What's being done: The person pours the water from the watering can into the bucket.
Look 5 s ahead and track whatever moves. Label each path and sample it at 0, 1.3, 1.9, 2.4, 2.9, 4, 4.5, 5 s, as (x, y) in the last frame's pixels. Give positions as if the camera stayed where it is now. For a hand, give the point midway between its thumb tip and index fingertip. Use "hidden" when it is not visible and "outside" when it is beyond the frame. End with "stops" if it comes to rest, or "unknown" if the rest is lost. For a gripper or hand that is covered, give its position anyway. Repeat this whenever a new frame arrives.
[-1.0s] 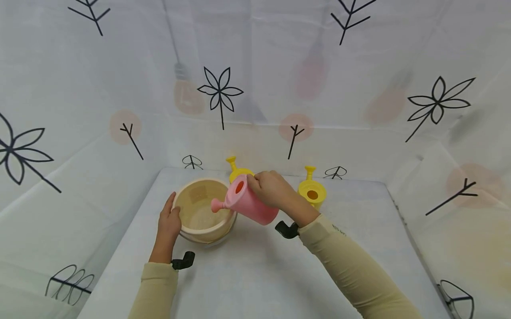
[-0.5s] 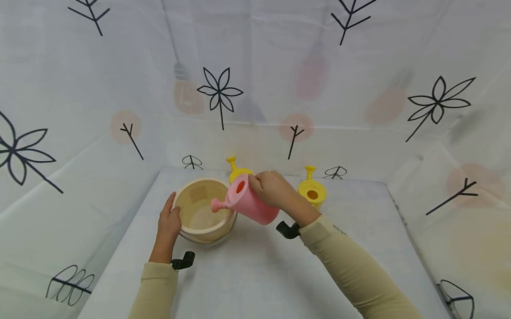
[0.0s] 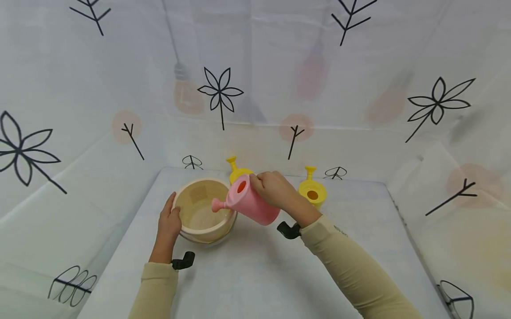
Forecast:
pink watering can: (253, 201) (250, 201) (246, 203) (241, 202) (242, 202) (249, 200) stops
right hand: (262, 186) (257, 188) (252, 192) (246, 195) (248, 194) (253, 187) stops

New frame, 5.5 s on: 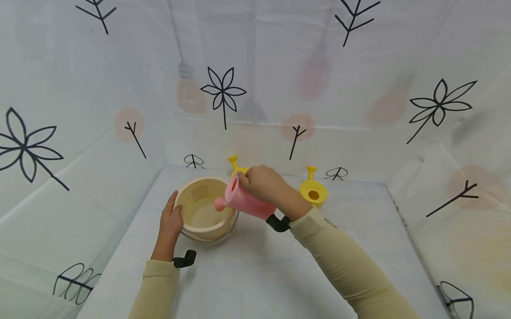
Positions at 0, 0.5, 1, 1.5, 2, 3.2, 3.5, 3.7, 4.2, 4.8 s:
pink watering can: (250, 198) (246, 198) (244, 198) (243, 198) (243, 197) (245, 197) (249, 197) (251, 198) (257, 199) (259, 203)
right hand: (251, 183) (248, 184) (243, 184) (243, 183) (243, 183) (245, 184) (251, 184) (255, 184) (266, 186) (272, 194)

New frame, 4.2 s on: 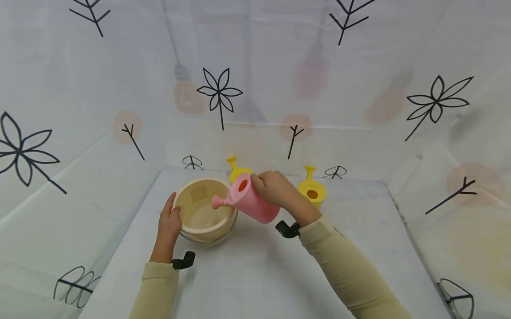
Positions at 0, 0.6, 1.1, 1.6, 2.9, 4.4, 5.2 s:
pink watering can: (254, 199) (257, 204) (258, 213) (257, 214) (269, 208) (278, 190) hidden
right hand: (263, 186) (270, 194) (278, 206) (278, 209) (293, 210) (289, 199) unknown

